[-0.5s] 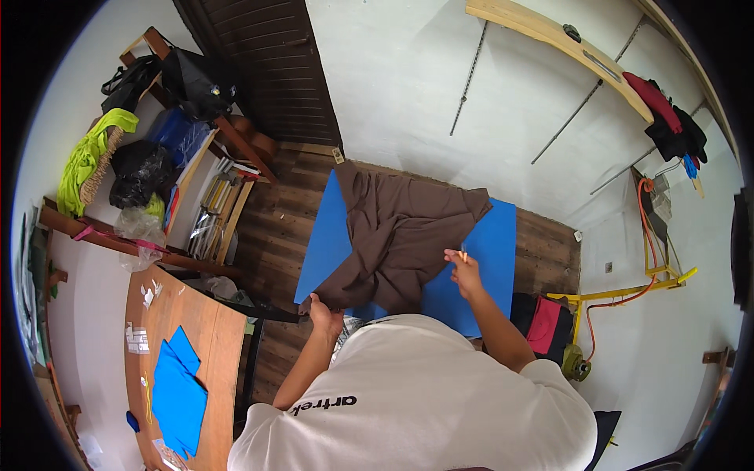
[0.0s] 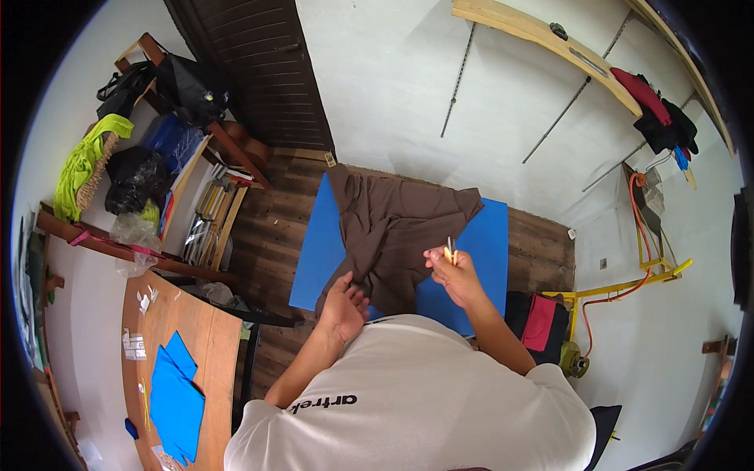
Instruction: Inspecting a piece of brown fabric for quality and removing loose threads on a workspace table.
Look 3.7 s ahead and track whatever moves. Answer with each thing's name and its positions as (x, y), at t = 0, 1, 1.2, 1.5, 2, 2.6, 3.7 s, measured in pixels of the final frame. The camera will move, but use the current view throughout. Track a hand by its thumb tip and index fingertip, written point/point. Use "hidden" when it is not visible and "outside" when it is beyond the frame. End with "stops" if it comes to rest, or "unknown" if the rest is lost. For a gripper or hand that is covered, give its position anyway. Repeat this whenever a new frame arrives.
small orange thread snips: (449, 252) (419, 255) (420, 253) (412, 255) (406, 242) (420, 241) (427, 264)
left hand: (348, 274)/(357, 285) (387, 265)/(390, 265) (392, 268)/(393, 263) (384, 269)/(383, 263) (355, 257)/(355, 258) (348, 266)/(342, 266) (360, 262)/(364, 267)
right hand: (434, 254)/(427, 255) (405, 268)/(400, 271) (404, 265)/(400, 269) (395, 265)/(393, 269) (390, 257)/(387, 257) (402, 253)/(400, 254) (415, 266)/(416, 263)

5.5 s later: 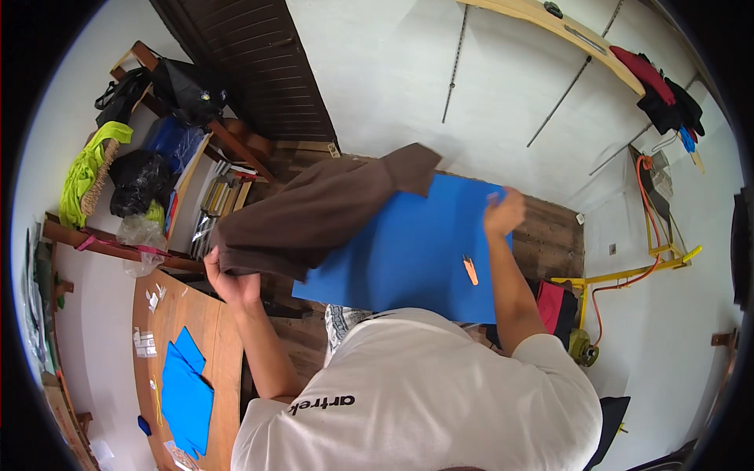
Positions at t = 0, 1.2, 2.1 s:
brown fabric garment: (320, 214) (362, 234) (332, 235)
left hand: (214, 251)/(222, 227) (236, 251)/(219, 238) (221, 249)/(216, 259)
right hand: (491, 190)/(504, 193) (523, 192)/(520, 181) (514, 176)/(506, 177)

